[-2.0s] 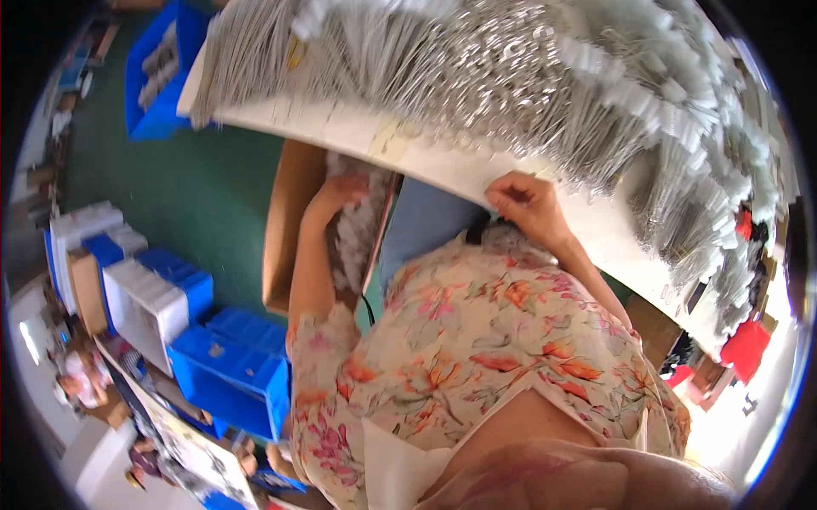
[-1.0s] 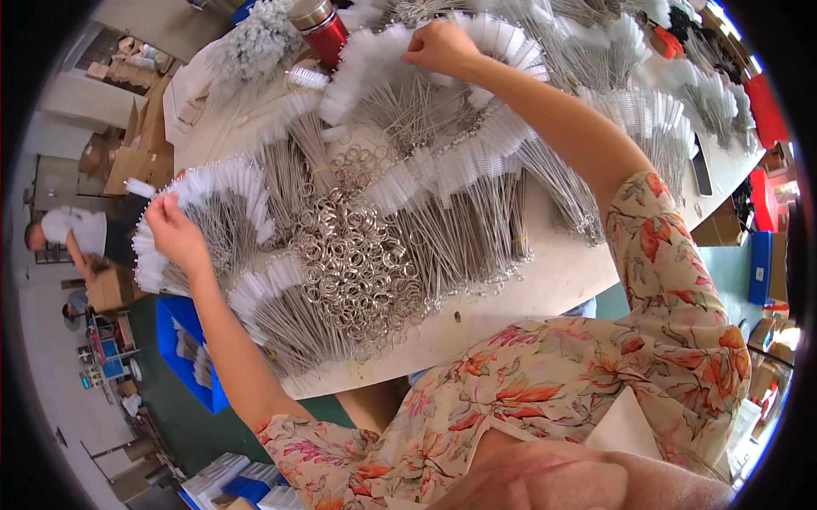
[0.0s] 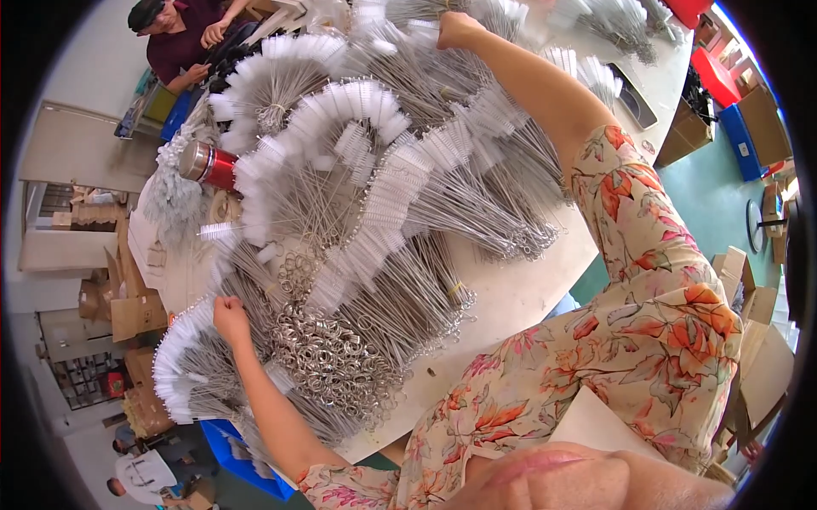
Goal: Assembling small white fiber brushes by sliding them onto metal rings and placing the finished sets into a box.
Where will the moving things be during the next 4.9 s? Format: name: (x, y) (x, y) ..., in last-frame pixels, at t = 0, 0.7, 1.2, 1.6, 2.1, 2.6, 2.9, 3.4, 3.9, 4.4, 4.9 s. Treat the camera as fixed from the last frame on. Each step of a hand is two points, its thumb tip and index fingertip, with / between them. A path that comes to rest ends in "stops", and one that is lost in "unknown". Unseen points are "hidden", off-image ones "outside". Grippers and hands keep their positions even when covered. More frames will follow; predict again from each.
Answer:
bunch of white wire brushes: (217, 296) (227, 361) (287, 365) (358, 390) (515, 216) (513, 343) (525, 245) (413, 363) (418, 356) (392, 408) (465, 329)
metal ring: hidden hidden hidden hidden hidden hidden (349, 334) (359, 385) (366, 426) (353, 437) (412, 385)
left hand: (231, 296)/(232, 303) (224, 364)/(233, 350) (315, 369)/(315, 349) (355, 368)/(350, 368) (440, 364)/(435, 360) (434, 374)/(433, 373) (359, 337)/(357, 333) (352, 375)/(350, 368) (374, 422)/(361, 411) (363, 427)/(339, 425) (344, 409)/(330, 398)
right hand: (437, 45)/(446, 38) (382, 67)/(385, 55) (294, 93)/(298, 83) (362, 367)/(345, 353) (475, 303)/(479, 295) (461, 363)/(468, 366) (478, 310)/(478, 303) (371, 386)/(373, 384) (395, 417)/(384, 418) (357, 430)/(362, 426) (425, 375)/(421, 372)

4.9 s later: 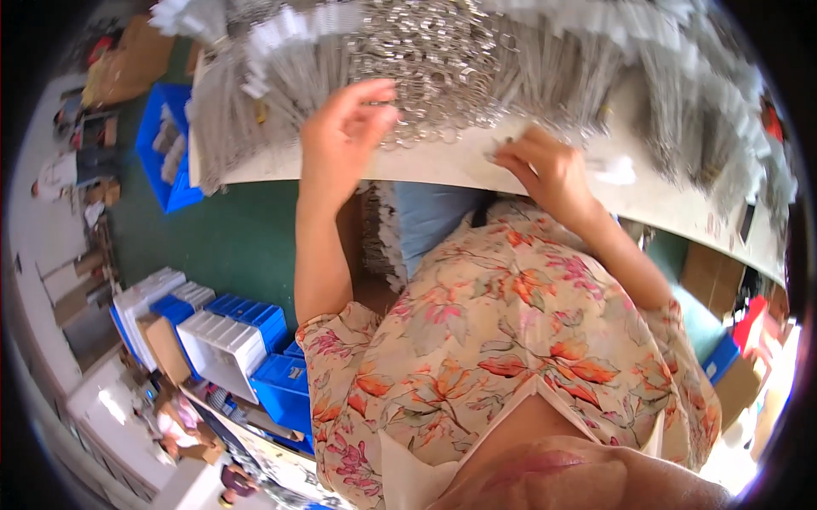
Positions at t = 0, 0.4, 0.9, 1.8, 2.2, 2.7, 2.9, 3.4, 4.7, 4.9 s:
bunch of white wire brushes: (581, 166) (566, 158) (566, 158) (566, 158) (566, 158) (566, 158) (566, 158) hidden (603, 154) (598, 154)
metal ring: (494, 156) (507, 167) (507, 167) (507, 167) (507, 167) (507, 167) (507, 167) hidden (491, 143) (485, 137)
bunch of white wire brushes: hidden hidden (171, 85) (212, 45) (272, 10) outside (567, 8) (569, 160) (609, 160) (598, 158)
left hand: (378, 109)/(376, 81) (224, 116)/(217, 119) (202, 95)/(206, 101) (210, 57)/(210, 59) (251, 27)/(265, 21) (405, 27)/(425, 19) (567, 68)/(581, 53) (580, 126)/(599, 116) (494, 132)/(493, 130) (483, 128)/(495, 115)
right hand: (507, 162)/(507, 155) (547, 65)/(549, 59) (540, 21)/(548, 21) (676, 77)/(675, 76) (761, 172)/(760, 170) unknown

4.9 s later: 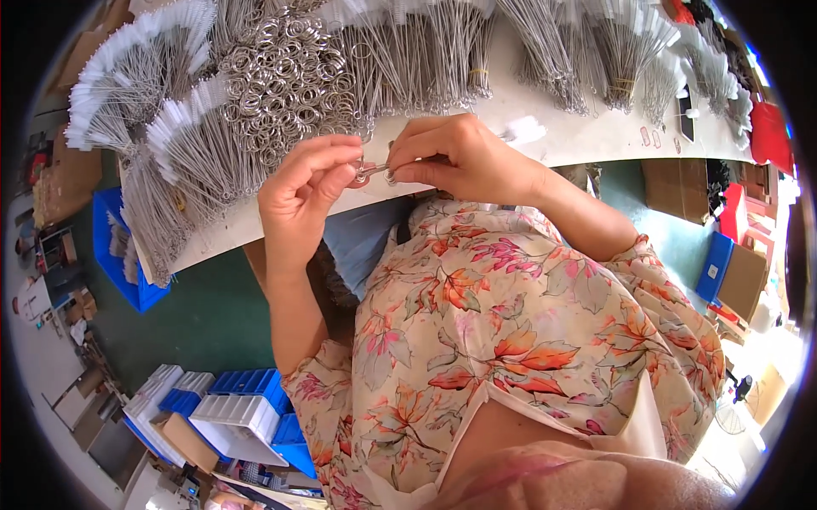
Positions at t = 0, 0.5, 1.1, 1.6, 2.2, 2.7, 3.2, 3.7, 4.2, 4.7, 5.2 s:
bunch of white wire brushes: (472, 143) (433, 154) (392, 146) (385, 176) (341, 201) (219, 262) (306, 271) (301, 227) hidden hidden hidden
metal ring: (359, 172) (358, 156) (349, 128) (348, 138) (310, 151) (180, 199) hidden hidden hidden hidden hidden
bunch of white wire brushes: (472, 148) (453, 162) (420, 128) (410, 144) (346, 200) (220, 262) (306, 271) (301, 227) hidden hidden hidden
left hand: (350, 168)/(357, 151) (350, 167)/(353, 133) (336, 137)/(324, 89) (335, 126)/(335, 110) (287, 154)/(303, 140) (155, 229)/(167, 205) (339, 229)/(338, 228) (271, 254)/(271, 252) (91, 83)/(91, 80) unknown
right hand: (410, 175)/(399, 170) (407, 167)/(402, 163) (368, 123)/(359, 122) (388, 143)/(373, 140) (339, 150)/(329, 150) (297, 176)/(294, 165) (369, 185)/(365, 180) (370, 205)/(366, 201) (370, 87)/(363, 81) outside outside

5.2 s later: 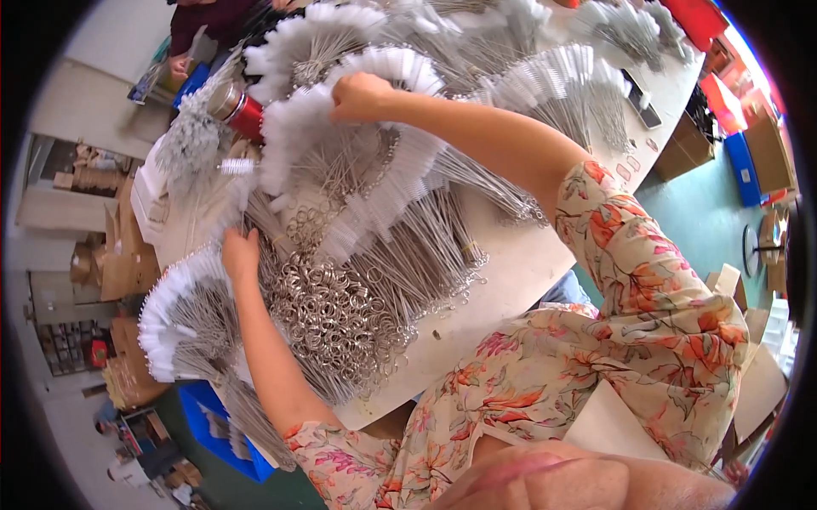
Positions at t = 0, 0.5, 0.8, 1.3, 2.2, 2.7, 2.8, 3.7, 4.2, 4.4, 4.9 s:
bunch of white wire brushes: (235, 235) (232, 251) (225, 259) (170, 314) (290, 346) (405, 359) (453, 316) (514, 272) (446, 281) (424, 309) (430, 271)
metal ring: hidden hidden hidden hidden hidden hidden hidden hidden (364, 314) (367, 327) (371, 366)
left hand: (250, 233)/(242, 241) (245, 251)/(241, 256) (238, 258)/(234, 263) (190, 322)/(185, 313) (329, 348)/(328, 327) (388, 310)/(375, 312) (436, 293)/(425, 290) (416, 308)/(407, 304) (354, 310)/(360, 308) (355, 330)/(362, 322) (372, 370)/(361, 353)
right hand: (337, 112)/(344, 114) outside/(446, 0) (452, 40)/(459, 36) (421, 6)/(412, 3) (329, 53)/(323, 68) (398, 264)/(387, 260) (411, 254)/(401, 270) (469, 304)/(473, 302) (400, 297)/(401, 297) (382, 332)/(380, 329) (399, 349)/(390, 355)

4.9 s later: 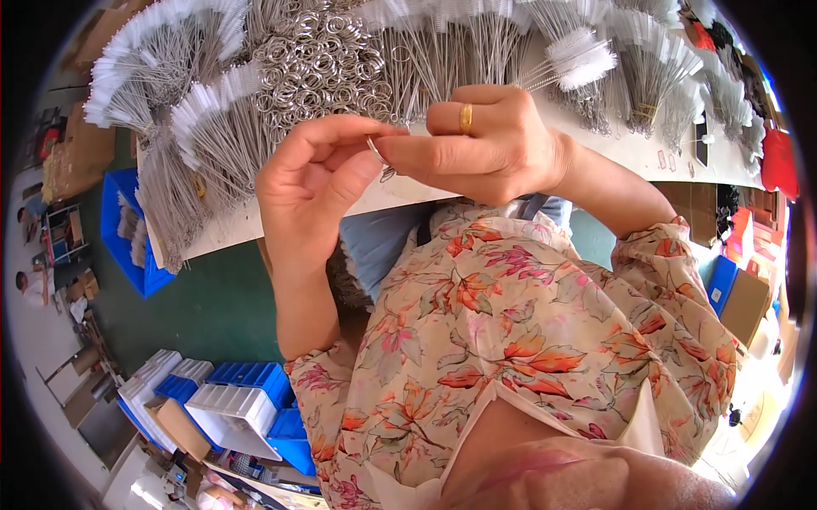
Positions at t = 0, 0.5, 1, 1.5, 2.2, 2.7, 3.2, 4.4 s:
bunch of white wire brushes: (530, 83) (434, 144) (412, 140) (412, 129) (496, 149) (481, 151) stops
metal ring: (375, 150) (340, 141) (341, 133) (340, 128) (412, 171) (418, 178) stops
left hand: (370, 160)/(367, 126) (343, 154)/(287, 110) (330, 144)/(300, 86) (339, 137)/(309, 87) (244, 143)/(242, 126) (172, 197)/(169, 203) (150, 148)/(159, 154) (160, 150)/(165, 143)
right hand: (419, 154)/(410, 150) (376, 136)/(357, 150) (367, 139)/(365, 141) (358, 119)/(355, 128) (432, 168)/(431, 163) (448, 37)/(452, 29) (448, 11)/(463, 14) (681, 56)/(675, 53)

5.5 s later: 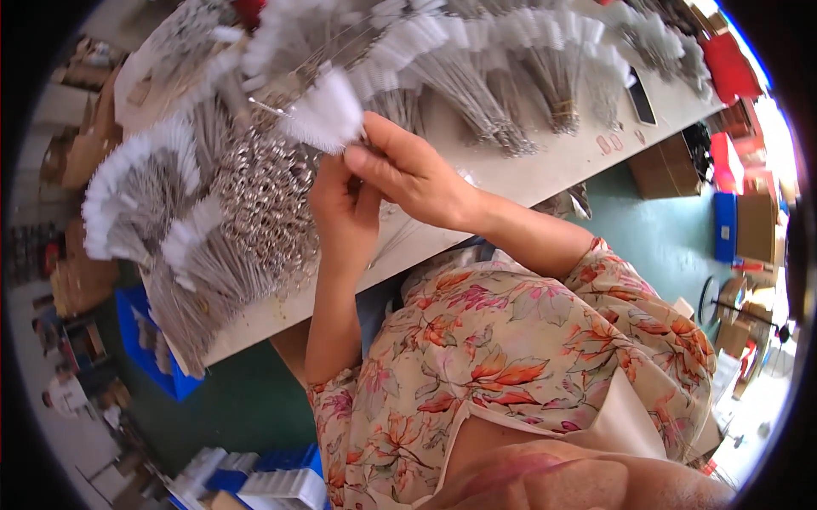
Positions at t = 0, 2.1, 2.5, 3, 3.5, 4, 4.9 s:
bunch of white wire brushes: (402, 232) (404, 242) (401, 242) (391, 246) (361, 257) (303, 292) (315, 311)
metal ring: hidden (364, 238) (367, 228) (353, 215) (340, 230) (295, 257) hidden
bunch of white wire brushes: (329, 125) (443, 238) (432, 222) (397, 222) (367, 255) (305, 294) (315, 311)
left hand: (374, 163)/(372, 148) (346, 244)/(350, 224) (360, 236)/(349, 204) (342, 223)/(331, 191) (322, 236)/(321, 224) (264, 278)/(273, 263) (326, 298)/(321, 296)
right hand: (355, 153)/(335, 141) (393, 249)/(392, 250) (395, 219)/(386, 227) (367, 217)/(362, 217) (349, 230)/(345, 224) (311, 285)/(305, 277) (386, 264)/(383, 261)

